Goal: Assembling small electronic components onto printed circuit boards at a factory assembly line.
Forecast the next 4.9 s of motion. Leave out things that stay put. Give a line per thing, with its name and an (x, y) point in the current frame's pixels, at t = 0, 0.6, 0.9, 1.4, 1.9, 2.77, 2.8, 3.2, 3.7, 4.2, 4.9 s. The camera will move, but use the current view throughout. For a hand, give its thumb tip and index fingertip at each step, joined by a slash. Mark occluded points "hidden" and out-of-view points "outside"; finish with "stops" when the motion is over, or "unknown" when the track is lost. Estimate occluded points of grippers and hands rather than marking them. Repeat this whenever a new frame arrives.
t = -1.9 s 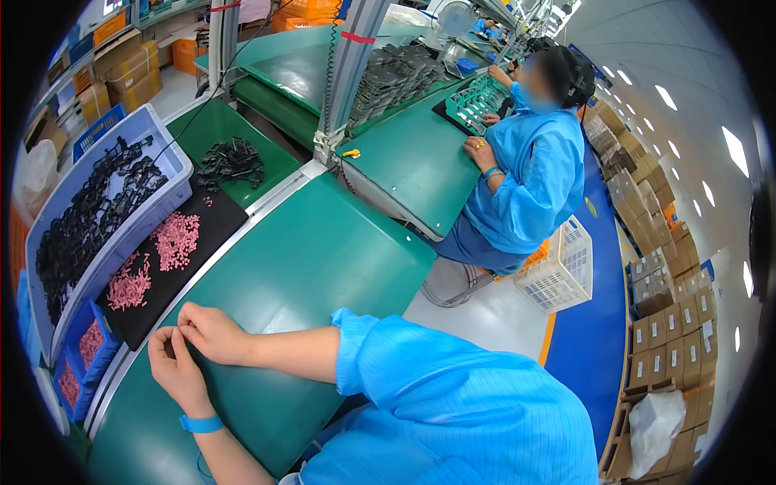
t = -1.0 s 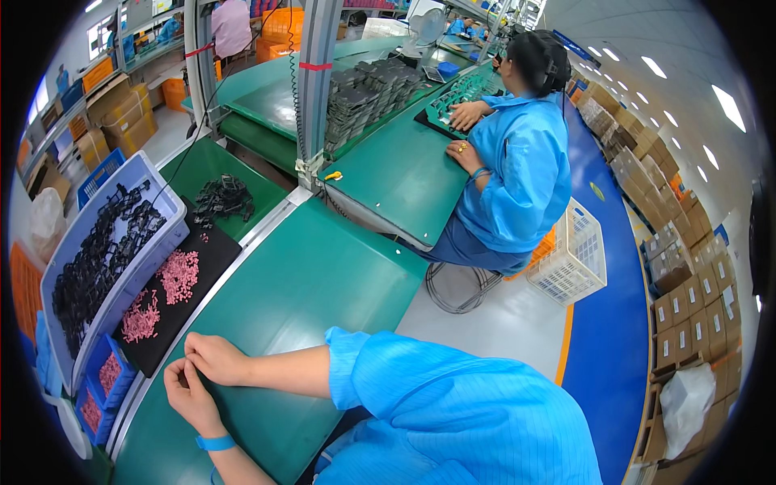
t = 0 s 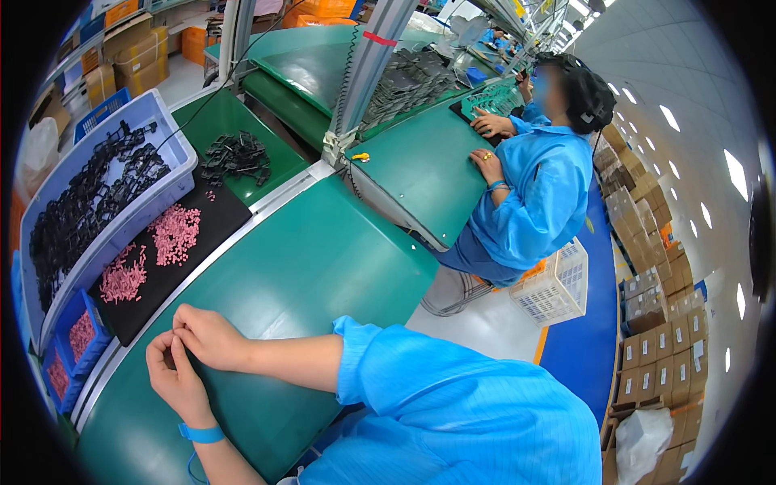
left hand: (172, 338)/(174, 337) (179, 346)/(181, 346) (176, 346)/(177, 343) (174, 338)/(174, 336) (184, 326)/(182, 325) (176, 334)/(176, 335) (184, 325)/(182, 326) (190, 316)/(191, 321) stops
right hand: (181, 330)/(184, 326) (186, 333)/(188, 331) (185, 333)/(188, 331) (181, 329)/(184, 325) (189, 317)/(187, 313) (178, 321)/(178, 319) (187, 313)/(188, 311) (198, 299)/(200, 303) stops

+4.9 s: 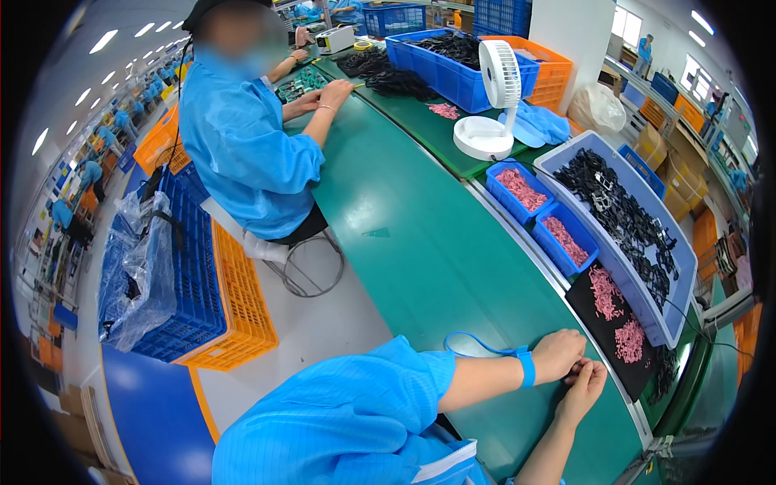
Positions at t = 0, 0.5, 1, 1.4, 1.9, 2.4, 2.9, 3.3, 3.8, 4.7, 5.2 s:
right hand: (591, 362)/(585, 363) (590, 361)/(584, 363) (590, 361)/(584, 364) (582, 360)/(580, 360) (580, 359)/(577, 359) (577, 354)/(575, 354) (581, 359)/(578, 360) (586, 360)/(583, 361) (587, 359)/(583, 361) (596, 353)/(589, 354) (599, 354)/(592, 355)

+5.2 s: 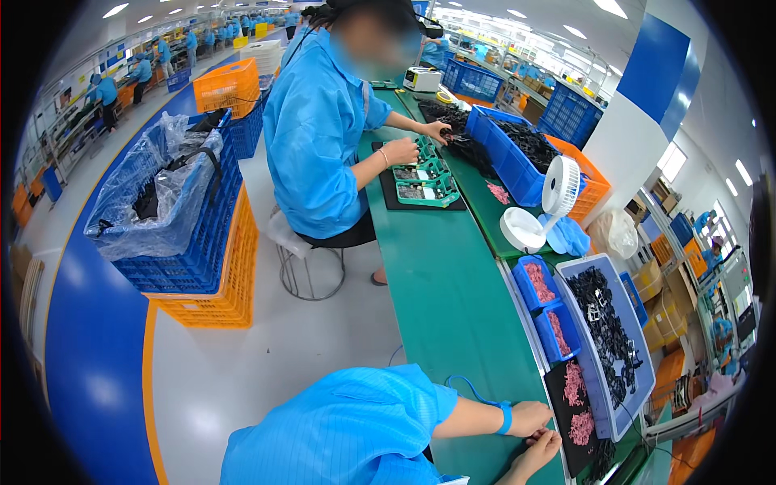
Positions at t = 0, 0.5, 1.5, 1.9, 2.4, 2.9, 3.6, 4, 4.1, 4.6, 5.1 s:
black tray with four green device housings: (420, 175) (420, 175) (420, 175) (420, 175) (420, 175) (420, 175) (420, 175) (420, 175) (420, 175) (420, 175) (429, 256)
left hand: (542, 427)/(537, 425) (490, 431)/(489, 428) (441, 393)/(443, 392) (439, 387)/(438, 387) (433, 382)/(432, 382) (439, 387)/(439, 388) (447, 396)/(448, 395) (447, 397)/(448, 395) (448, 397)/(449, 396) (452, 296)/(452, 293) (425, 203)/(421, 204)
right hand: (553, 431)/(547, 431) (551, 431)/(547, 431) (535, 426)/(533, 426) (532, 423)/(533, 424) (529, 419)/(530, 420) (528, 421)/(529, 421) (532, 428)/(531, 429) stops

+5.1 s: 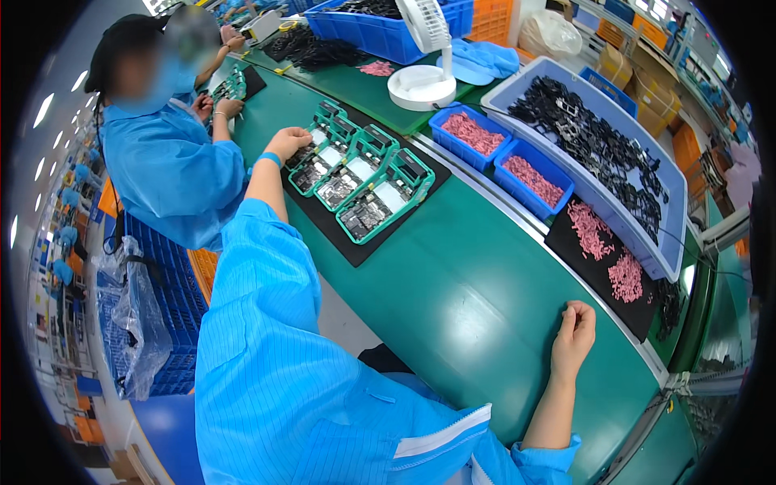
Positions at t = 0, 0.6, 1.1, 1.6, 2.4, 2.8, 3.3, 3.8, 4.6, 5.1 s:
black tray with four green device housings: (355, 179) (405, 231) (457, 335) (520, 345) stops
left hand: (312, 137)/(310, 139) (329, 212)/(325, 213) (367, 388)/(370, 385) (434, 441)/(437, 441) (585, 287)/(583, 274) (567, 315)/(563, 313) (558, 315)/(554, 311) (548, 326)/(547, 324) (607, 278)/(609, 278) (604, 281)/(604, 277)
right hand: (571, 309)/(570, 309) (545, 302)/(546, 302) (574, 293)/(575, 294) (594, 288)/(595, 286) (590, 294)/(591, 293) (590, 303)/(587, 295) (585, 304)/(586, 290) (585, 305)/(586, 291) (612, 300)/(615, 295) (616, 299)/(618, 299)

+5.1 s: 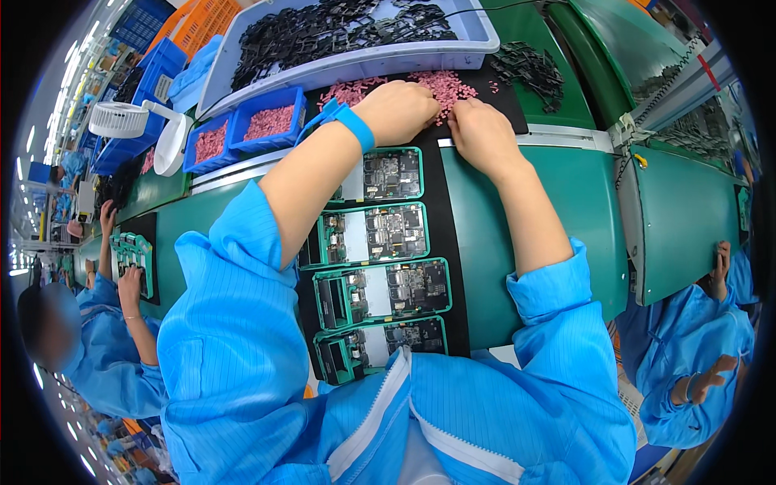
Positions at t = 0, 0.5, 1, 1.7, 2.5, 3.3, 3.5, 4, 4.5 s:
left hand: (424, 120)/(422, 117) (395, 199)/(392, 195) (409, 256)/(406, 252) (414, 272)/(409, 269) (405, 270)/(410, 263) (370, 121)/(369, 116) (369, 120)/(366, 117) (393, 169)/(389, 166) (395, 169)/(395, 167)
right hand: (457, 121)/(460, 120) (462, 121)/(465, 120) (466, 215)/(469, 211) (456, 278)/(455, 275) (441, 333)/(427, 319) (399, 110)/(394, 104) (394, 107)/(392, 102) (453, 184)/(459, 181) (460, 194)/(459, 192)

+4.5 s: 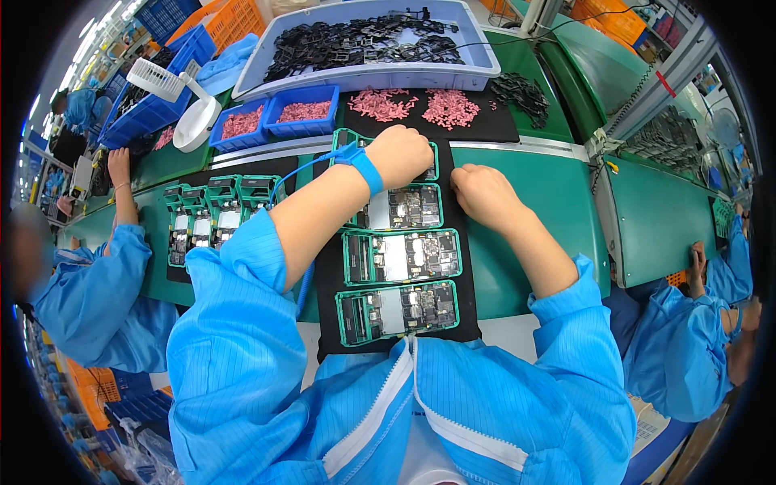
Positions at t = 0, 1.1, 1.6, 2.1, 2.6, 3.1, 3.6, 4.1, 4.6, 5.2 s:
black tray with four green device housings: (395, 232) (395, 232) (395, 232) (395, 232) (395, 232) (395, 232) (406, 240) (468, 241) (606, 227) (609, 232)
black tray with four green device housings: (218, 218) (218, 218) (218, 218) (218, 218) (218, 218) (218, 218) (232, 231) (240, 226) (233, 226) (332, 259)
left hand: (411, 164)/(411, 163) (398, 168)/(410, 166) (391, 175)/(413, 172) (356, 216)/(380, 184) (105, 429)/(97, 422) (181, 203)/(168, 195) (176, 201)/(168, 211) (181, 212)/(179, 200) (179, 202)/(167, 206) (256, 330)/(258, 321)
right hand: (464, 188)/(462, 186) (461, 186)/(460, 184) (429, 210)/(431, 207) (426, 212)/(428, 210) (441, 222)/(423, 219) (457, 204)/(435, 196) (437, 156)/(469, 148) (542, 192)/(548, 182) (657, 249)/(663, 253) (567, 175)/(568, 161)

